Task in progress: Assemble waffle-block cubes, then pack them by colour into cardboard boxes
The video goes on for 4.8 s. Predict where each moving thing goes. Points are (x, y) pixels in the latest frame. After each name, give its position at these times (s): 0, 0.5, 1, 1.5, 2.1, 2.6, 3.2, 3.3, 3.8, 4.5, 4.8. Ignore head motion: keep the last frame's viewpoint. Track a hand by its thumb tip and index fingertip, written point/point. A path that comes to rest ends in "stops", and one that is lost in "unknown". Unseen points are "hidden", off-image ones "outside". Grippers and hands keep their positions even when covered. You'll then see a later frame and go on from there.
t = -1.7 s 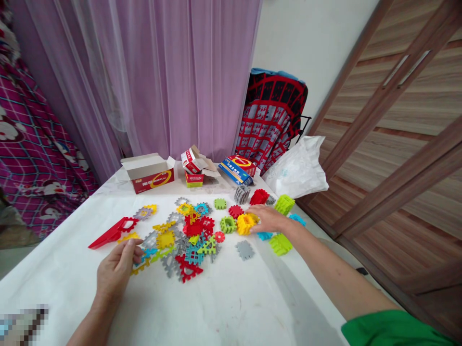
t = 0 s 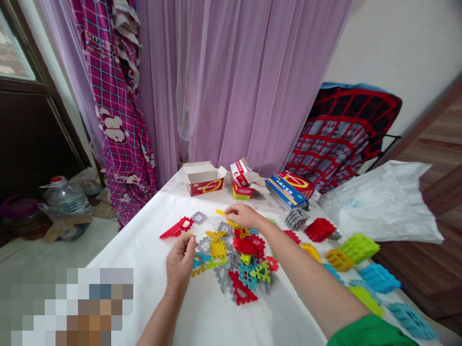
yellow window waffle tile: (222, 213) (222, 256) (225, 257) (228, 272) (232, 280) (281, 259) (312, 255) stops
left hand: (195, 238)/(195, 240) (215, 252)/(212, 252) (220, 256)/(217, 251) (222, 260)/(221, 260) (227, 261)/(220, 251) (209, 244)/(208, 242) (191, 235)/(191, 234) (190, 234)/(191, 235) (192, 235)/(192, 235) (187, 234)/(187, 235) (176, 234)/(178, 236)
right hand: (227, 218)/(225, 217) (222, 246)/(228, 256) (229, 246)/(227, 252) (235, 280)/(216, 255) (234, 296)/(222, 260) (279, 273)/(270, 246) (315, 266)/(304, 241) (315, 265)/(304, 242) (314, 268)/(299, 240) (311, 254)/(299, 235) (267, 233)/(262, 231)

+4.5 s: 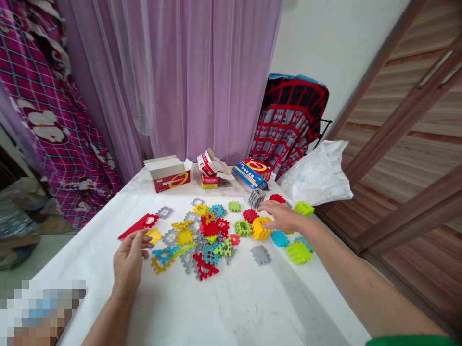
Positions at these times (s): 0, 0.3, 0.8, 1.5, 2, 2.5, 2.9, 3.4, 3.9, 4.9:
yellow open waffle tile: (201, 210) (201, 210) (198, 211) (185, 235) (184, 235) (181, 236) (182, 233) (232, 219) (262, 224) (261, 225)
left hand: (144, 231)/(147, 232) (132, 233)/(138, 235) (136, 233)/(143, 234) (169, 238)/(170, 232) (179, 244)/(177, 246) (177, 243)/(174, 247) (175, 242)/(173, 246) (163, 236)/(166, 240) stops
right hand: (263, 226)/(256, 213) (226, 215)/(223, 215) (197, 217)/(198, 211) (190, 235)/(186, 233) (192, 233)/(188, 227) (185, 246)/(180, 228) (184, 245)/(184, 225) (235, 228)/(229, 211) (272, 230)/(260, 216) (272, 231)/(259, 214)

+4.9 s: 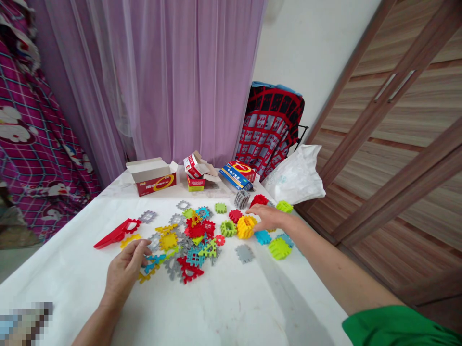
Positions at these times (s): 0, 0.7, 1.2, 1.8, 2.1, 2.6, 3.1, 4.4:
yellow square frame waffle tile: (131, 241) (131, 241) (130, 236) (168, 242) (173, 245) (178, 262) (193, 252) (248, 225)
left hand: (147, 242)/(150, 246) (87, 245)/(106, 246) (96, 242)/(108, 243) (164, 245)/(162, 250) (168, 246)/(165, 253) (174, 253)/(174, 260) (166, 245)/(172, 254) (155, 241)/(158, 245)
right hand: (256, 230)/(245, 214) (146, 246)/(140, 241) (138, 237)/(139, 237) (179, 249)/(174, 230) (180, 259)/(176, 234) (189, 265)/(174, 249) (201, 265)/(192, 241) (255, 233)/(246, 215)

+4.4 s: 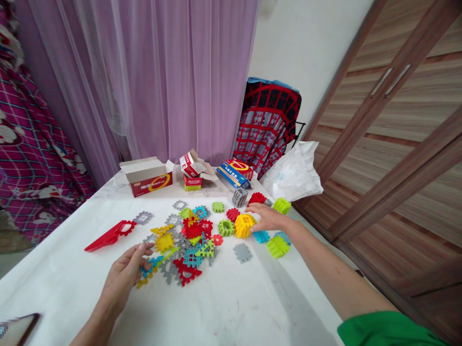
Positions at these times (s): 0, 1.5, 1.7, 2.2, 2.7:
solid yellow waffle tile: (165, 243) (166, 237) (179, 234) (218, 257) (249, 276)
left hand: (148, 244)/(153, 247) (161, 238)/(161, 240) (173, 236)/(169, 233) (205, 250)/(196, 251) (230, 262)/(220, 261)
right hand: (252, 231)/(243, 213) (210, 258)/(202, 257) (213, 254)/(206, 246) (208, 267)/(210, 240) (228, 279)/(220, 252)

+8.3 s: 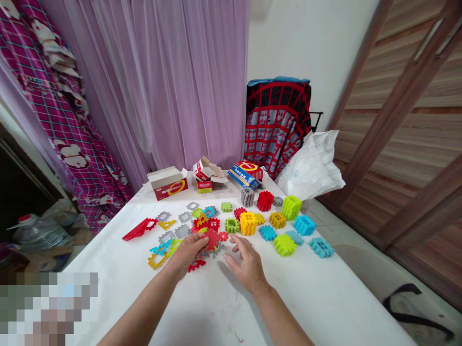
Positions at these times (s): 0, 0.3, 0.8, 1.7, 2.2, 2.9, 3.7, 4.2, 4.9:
solid red waffle tile: (210, 239) (220, 251) (220, 257) (241, 206) (241, 213) stops
left hand: (211, 236)/(208, 242) (221, 251)/(217, 250) (220, 255)/(217, 261) (173, 244)/(171, 237) (173, 242)/(171, 236) (174, 242)/(173, 237) (174, 243)/(173, 236) (171, 242)/(170, 236) (150, 237)/(152, 232)
right hand: (229, 254)/(228, 236) (222, 261)/(222, 240) (222, 266)/(219, 247) (245, 211)/(238, 202) (247, 205)/(238, 205) (241, 207)/(233, 209) (241, 206)/(234, 208) (239, 204)/(234, 206) (215, 226)/(211, 227)

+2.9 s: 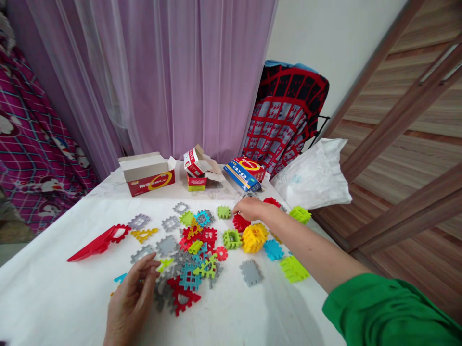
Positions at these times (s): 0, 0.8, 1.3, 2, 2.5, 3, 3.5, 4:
red window waffle tile: (209, 237) (209, 237) (209, 237) (209, 237) (203, 237) (189, 245) (184, 268) (190, 273)
left hand: (156, 270)/(153, 256) (155, 271)/(154, 256) (150, 269)/(149, 255) (115, 263)/(120, 250) (117, 262)/(121, 250) (164, 271)/(169, 263) (169, 273)/(171, 277) (175, 278)/(180, 271)
right hand: (243, 215)/(232, 216) (243, 213)/(233, 214) (243, 213)/(236, 213) (213, 242)/(207, 240) (211, 239)/(209, 236) (189, 250)/(194, 235) (192, 266)/(188, 254) (195, 271)/(190, 263)

